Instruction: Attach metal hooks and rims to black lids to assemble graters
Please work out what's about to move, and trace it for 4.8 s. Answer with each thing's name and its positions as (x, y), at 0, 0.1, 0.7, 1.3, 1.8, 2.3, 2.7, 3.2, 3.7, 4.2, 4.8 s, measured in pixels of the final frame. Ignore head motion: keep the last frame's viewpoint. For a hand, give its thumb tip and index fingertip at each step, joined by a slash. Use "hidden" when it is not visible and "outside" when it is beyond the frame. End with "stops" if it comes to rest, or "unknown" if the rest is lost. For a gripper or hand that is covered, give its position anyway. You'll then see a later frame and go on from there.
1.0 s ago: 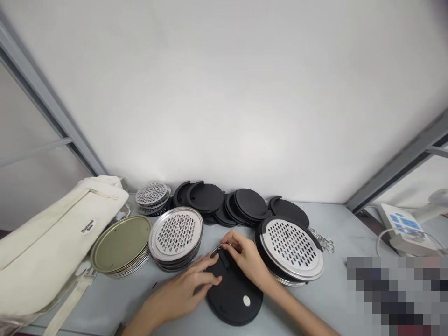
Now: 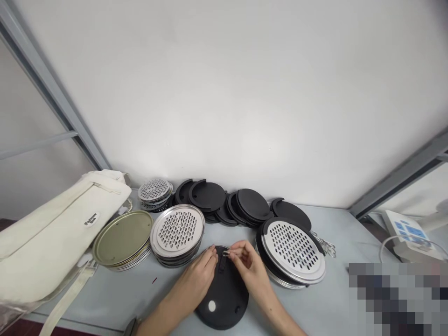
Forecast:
black round lid with white dot: (223, 287) (224, 286) (226, 281) stops
small metal hook: (226, 252) (227, 246) (227, 241) (228, 243) stops
left hand: (206, 269)/(221, 257) (209, 268)/(222, 256) (218, 246)/(230, 239) (221, 242)/(229, 249) (223, 245)/(232, 249) (223, 244)/(229, 250) (223, 245)/(228, 252) (222, 246)/(228, 252) stops
right hand: (230, 251)/(231, 251) (231, 243)/(232, 244) (232, 242)/(230, 244) (234, 243)/(231, 246) stops

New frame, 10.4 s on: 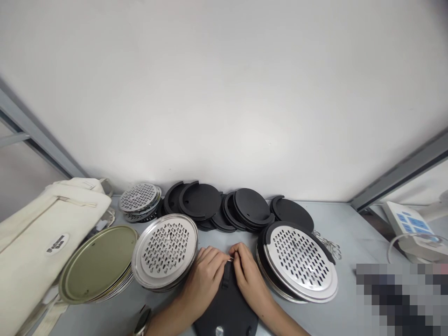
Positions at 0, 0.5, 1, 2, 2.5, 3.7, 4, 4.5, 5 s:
right hand: (236, 254)/(231, 259) (237, 256)/(231, 259) (236, 254)/(231, 260) (234, 253)/(230, 260) (236, 254)/(230, 259) (237, 255)/(231, 260) (236, 256)/(229, 261) (235, 248)/(227, 247) (236, 254)/(230, 243)

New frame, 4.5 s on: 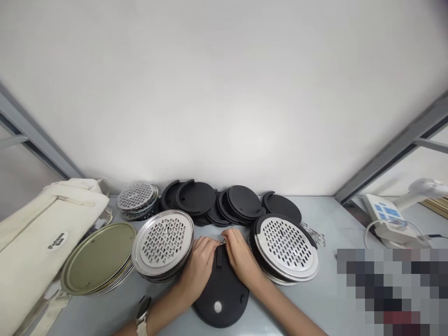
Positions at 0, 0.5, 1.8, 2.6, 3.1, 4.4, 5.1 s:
black round lid with white dot: (221, 286) (220, 287) (221, 288) (222, 305) (225, 294) stops
small metal hook: (223, 243) (223, 245) (223, 246) (231, 264) (229, 256) stops
left hand: (213, 247)/(221, 251) (213, 247)/(221, 251) (214, 248)/(221, 252) (218, 257)/(225, 263) (217, 254)/(223, 259) (220, 254)/(225, 259) (221, 255)/(228, 257)
right hand: (229, 240)/(221, 239) (230, 245)/(223, 235) (230, 246)/(223, 243) (234, 301)/(234, 279) (251, 308)/(232, 284) (243, 270)/(234, 262) (245, 269)/(236, 259)

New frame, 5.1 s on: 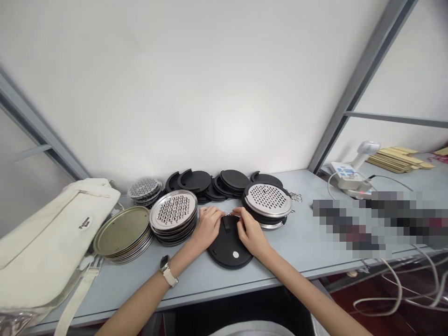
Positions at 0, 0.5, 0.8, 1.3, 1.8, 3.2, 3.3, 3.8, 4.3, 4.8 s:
right hand: (240, 221)/(232, 214) (237, 222)/(229, 217) (237, 222)/(228, 215) (237, 222)/(229, 215) (236, 222)/(229, 212) (236, 222)/(224, 213) stops

